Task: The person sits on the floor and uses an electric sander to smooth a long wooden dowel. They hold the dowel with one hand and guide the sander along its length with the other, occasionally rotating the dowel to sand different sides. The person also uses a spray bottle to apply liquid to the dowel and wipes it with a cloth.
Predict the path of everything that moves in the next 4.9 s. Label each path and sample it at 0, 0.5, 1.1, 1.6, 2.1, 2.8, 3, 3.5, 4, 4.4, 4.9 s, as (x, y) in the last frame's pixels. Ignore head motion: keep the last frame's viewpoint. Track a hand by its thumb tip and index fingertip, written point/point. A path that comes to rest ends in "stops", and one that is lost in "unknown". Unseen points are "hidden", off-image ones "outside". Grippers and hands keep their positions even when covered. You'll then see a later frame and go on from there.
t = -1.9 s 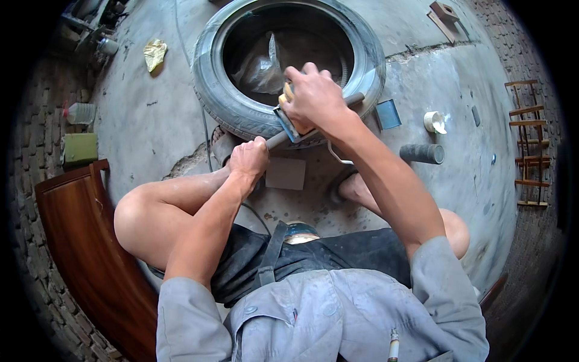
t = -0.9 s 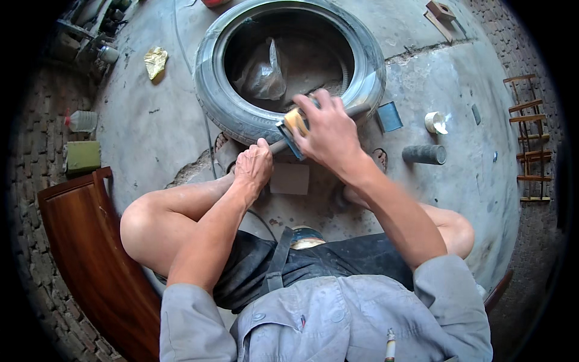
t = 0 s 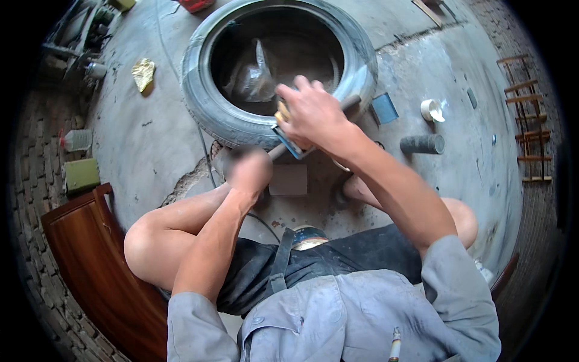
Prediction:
yellow electric palm sander: (291, 129) (307, 144) (314, 133) (300, 120) (328, 131) (340, 126) (332, 120) (342, 114) (334, 105) (353, 113) (336, 100)
long wooden dowel: (281, 149) (281, 148) (286, 146) (278, 143) (289, 140) (292, 131) (292, 133) (296, 128) (294, 128) (299, 127) (295, 129)
left hand: (262, 162)/(262, 162) (262, 161)/(261, 163) (263, 161)/(263, 160) (255, 159)/(256, 160) (253, 172)/(255, 162) (251, 167)/(251, 160) (259, 162)/(253, 158) (257, 167)/(256, 159) (256, 158)/(247, 158) (260, 164)/(256, 161) (257, 163)/(249, 162)
right hand: (289, 120)/(287, 99) (312, 154)/(309, 127) (319, 143)/(320, 116) (293, 107)/(291, 82) (329, 143)/(335, 120) (341, 137)/(350, 115) (336, 118)/(341, 96) (343, 117)/(351, 93) (328, 86)/(328, 64) (359, 118)/(365, 97) (326, 83)/(328, 61)

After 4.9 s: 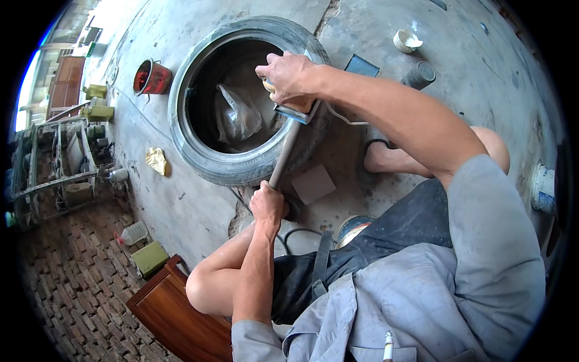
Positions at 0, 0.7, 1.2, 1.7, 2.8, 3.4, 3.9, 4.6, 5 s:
yellow electric palm sander: (295, 101) (302, 95) (279, 143) (309, 84) (302, 125) (278, 143) (269, 147) (277, 134) (282, 138)
long wooden dowel: (289, 142) (286, 137) (292, 114) (280, 151) (291, 143) (284, 157) (284, 164) (289, 155) (281, 156)
right hand: (275, 95)/(266, 75) (287, 84)/(278, 64) (266, 145)/(260, 131) (292, 83)/(290, 65) (300, 116)/(285, 94) (286, 140)/(269, 121) (256, 140)/(245, 121) (258, 129)/(247, 108) (287, 133)/(274, 113)

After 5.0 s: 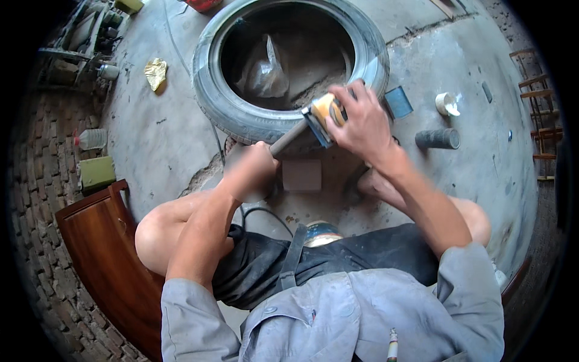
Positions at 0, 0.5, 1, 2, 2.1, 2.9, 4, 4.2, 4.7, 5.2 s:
yellow electric palm sander: (325, 116) (333, 101) (336, 115) (337, 108) (342, 110) (358, 104) (329, 101) (314, 131) (354, 93) (340, 96)
long wooden dowel: (296, 132) (302, 123) (311, 137) (308, 132) (310, 130) (312, 124) (292, 131) (326, 107) (309, 121) (300, 125)
right hand: (331, 115)/(333, 90) (334, 94)/(336, 72) (339, 110)/(340, 86) (343, 109)/(345, 83) (348, 115)/(350, 89) (363, 107)/(367, 84) (330, 99)/(331, 80) (308, 132)/(310, 115) (349, 84)/(355, 60) (332, 92)/(335, 81)

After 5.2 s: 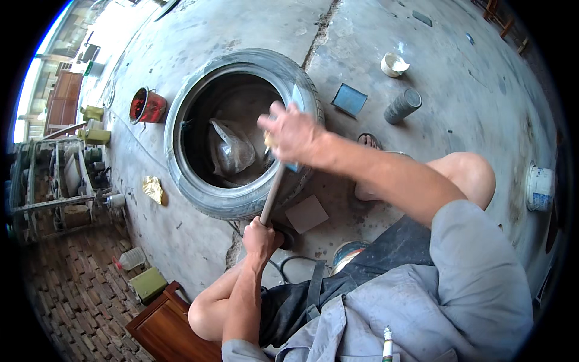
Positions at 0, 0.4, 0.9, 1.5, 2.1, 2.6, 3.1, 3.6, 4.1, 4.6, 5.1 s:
yellow electric palm sander: (280, 147) (276, 152) (298, 120) (281, 156) (282, 175) (270, 212) (283, 151) (295, 120) (282, 170) (269, 210) (293, 116)
long wooden dowel: (278, 178) (276, 182) (285, 159) (285, 181) (285, 198) (279, 219) (285, 180) (287, 168) (279, 196) (282, 171) (280, 188)
left hand: (267, 223)/(262, 223) (268, 220)/(266, 219) (270, 220)/(268, 218) (282, 224)/(279, 222) (287, 225)/(276, 227) (287, 224)/(277, 226) (279, 225)/(273, 226) (278, 221)/(273, 218) (279, 222)/(276, 221) (282, 222)/(280, 223) (277, 219)/(269, 219)
right hand: (272, 149)/(270, 137) (272, 150)/(268, 137) (289, 113)/(284, 94) (278, 153)/(271, 133) (272, 173)/(264, 156) (269, 210)/(260, 199) (278, 152)/(270, 134) (287, 119)/(282, 101) (283, 176)/(271, 160) (270, 214)/(260, 198) (285, 109)/(281, 88)

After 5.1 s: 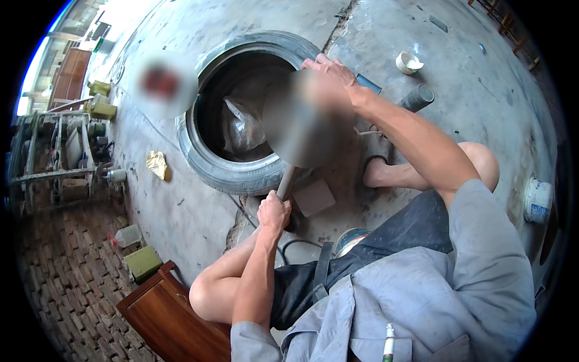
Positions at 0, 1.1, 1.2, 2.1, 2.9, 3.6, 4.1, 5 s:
yellow electric palm sander: (312, 98) (288, 173) (300, 139) (320, 100) (303, 124) (315, 104) (298, 143) (316, 97)
long wooden dowel: (290, 168) (303, 136) (295, 170) (301, 143) (297, 155) (300, 144) (291, 170) (301, 144)
right hand: (305, 90)/(303, 70) (286, 179)/(278, 159) (295, 138)/(293, 120) (311, 90)/(309, 73) (306, 125)/(298, 110) (307, 97)/(304, 75) (299, 143)/(293, 128) (308, 96)/(306, 80)

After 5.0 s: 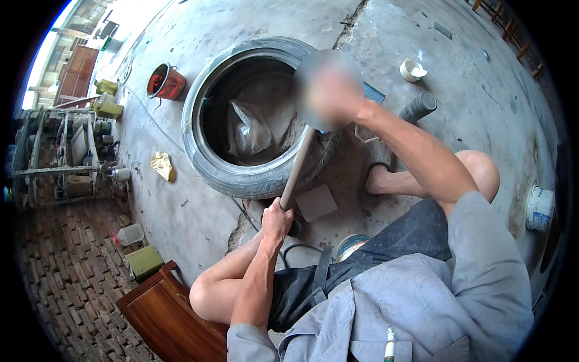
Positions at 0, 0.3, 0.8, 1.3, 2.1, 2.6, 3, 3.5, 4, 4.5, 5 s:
yellow electric palm sander: (318, 104) (286, 187) (312, 125) (309, 123) (317, 106) (295, 151) (291, 158) (320, 108) (303, 141) (282, 189) (304, 138)
long wooden dowel: (303, 150) (301, 147) (299, 157) (295, 164) (293, 168) (288, 181) (286, 182) (302, 146) (290, 167) (274, 199) (283, 176)
left hand: (290, 206)/(284, 205) (290, 208)/(287, 207) (289, 208)/(288, 203) (287, 212)/(286, 208) (288, 207)/(285, 214) (287, 211)/(286, 216) (288, 210)/(283, 219) (285, 203)/(282, 202) (281, 206)/(276, 208) (285, 204)/(279, 212) (282, 208)/(274, 213)
right hand: (310, 103)/(308, 87) (287, 190)/(278, 173) (306, 119)/(304, 102) (307, 112)/(303, 94) (311, 97)/(310, 78) (293, 153)/(289, 141) (291, 157)/(289, 145) (310, 98)/(309, 74) (299, 144)/(292, 126) (281, 193)/(273, 175) (302, 132)/(298, 112)

